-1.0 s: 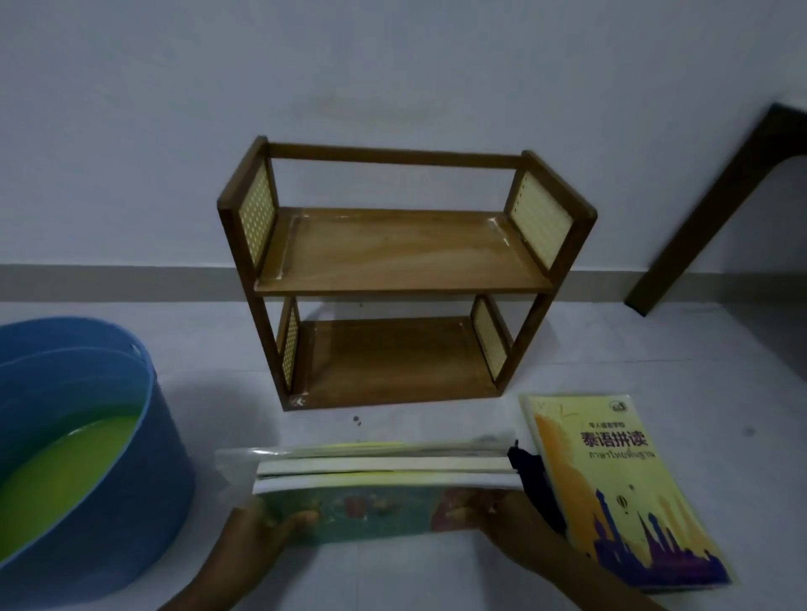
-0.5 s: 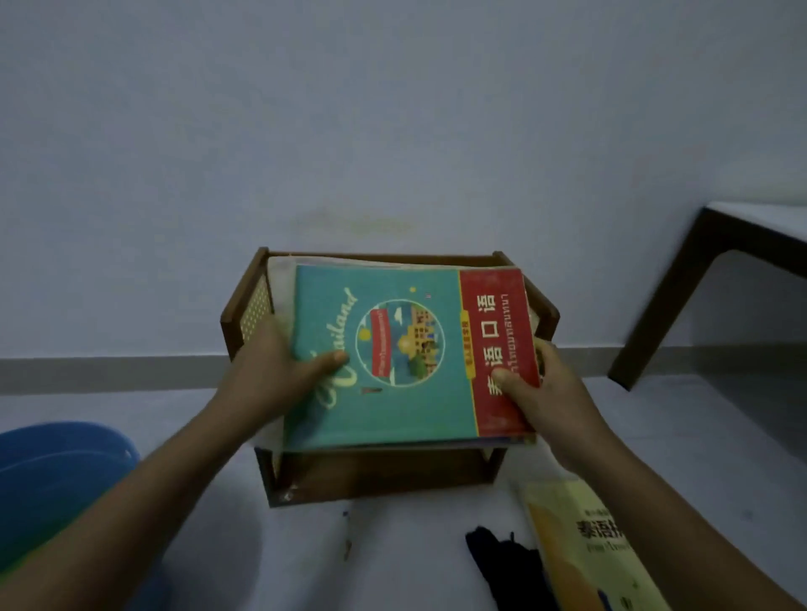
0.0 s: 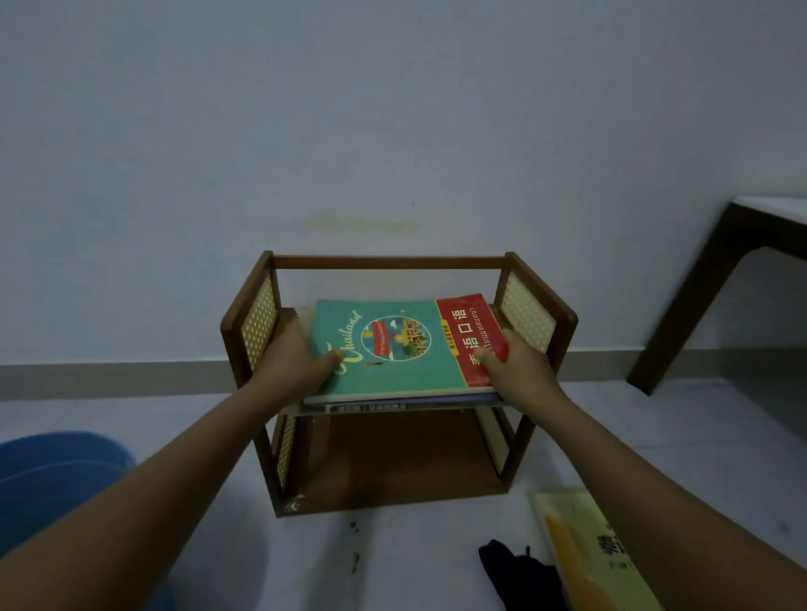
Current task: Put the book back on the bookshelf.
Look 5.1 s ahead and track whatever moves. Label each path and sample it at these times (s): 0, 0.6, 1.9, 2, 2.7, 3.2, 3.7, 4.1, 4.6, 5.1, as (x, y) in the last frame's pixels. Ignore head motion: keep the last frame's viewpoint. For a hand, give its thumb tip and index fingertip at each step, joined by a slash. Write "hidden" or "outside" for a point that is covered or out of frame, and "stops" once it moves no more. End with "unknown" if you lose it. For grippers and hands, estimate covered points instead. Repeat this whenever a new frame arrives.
stack of books with yellow and purple cover: (605, 567) (605, 567) outside outside (703, 554) (387, 607) (382, 606) (376, 555) outside (386, 579)
left hand: (343, 348)/(326, 327) (336, 388)/(310, 351) (616, 542)/(552, 533) (608, 532)/(566, 535) (612, 512)/(576, 449) (343, 604)/(333, 551) (393, 592)/(393, 509) (338, 578)/(311, 519) outside/(298, 610) outside/(309, 571)
right hand: (474, 345)/(481, 335) (484, 387)/(483, 351) (661, 561)/(672, 582) (660, 566)/(664, 576) (698, 532)/(707, 470) (446, 602)/(448, 558) (433, 592)/(437, 552) outside/(455, 550) outside/(466, 595) outside/(467, 550)

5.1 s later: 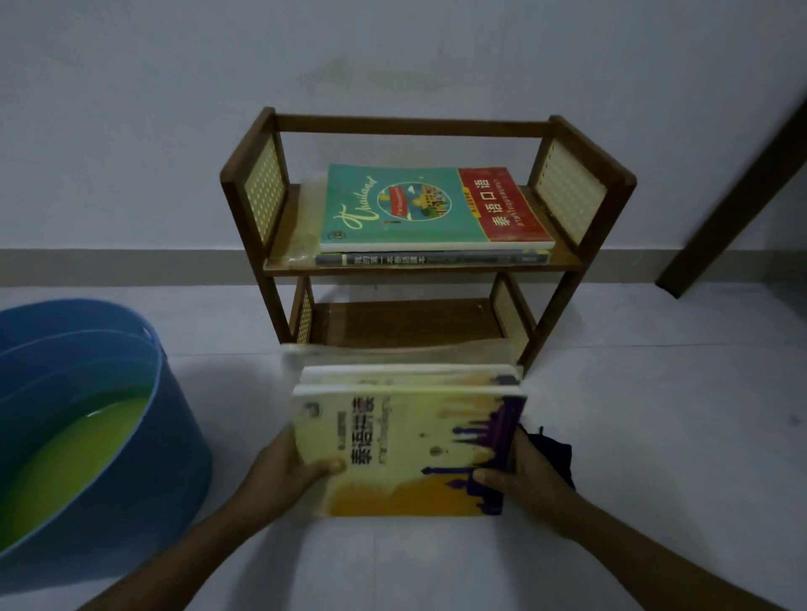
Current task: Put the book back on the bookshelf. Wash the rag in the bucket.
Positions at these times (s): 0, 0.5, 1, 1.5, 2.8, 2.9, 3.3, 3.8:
stack of books with yellow and purple cover: (406, 441) (408, 342) (416, 332) (407, 333) stops
dark navy rag: (555, 460) (555, 460) (555, 460) (548, 487) outside outside outside outside
left hand: (348, 468)/(332, 435) (342, 352)/(338, 364) (374, 380)/(343, 314) (387, 447)/(349, 392) outside outside outside (47, 552)/(55, 518)
right hand: (470, 476)/(482, 424) (463, 351)/(474, 340) (458, 375)/(470, 337) (515, 465)/(543, 436) (18, 400)/(60, 391) outside (17, 494)/(42, 399) (67, 527)/(27, 501)

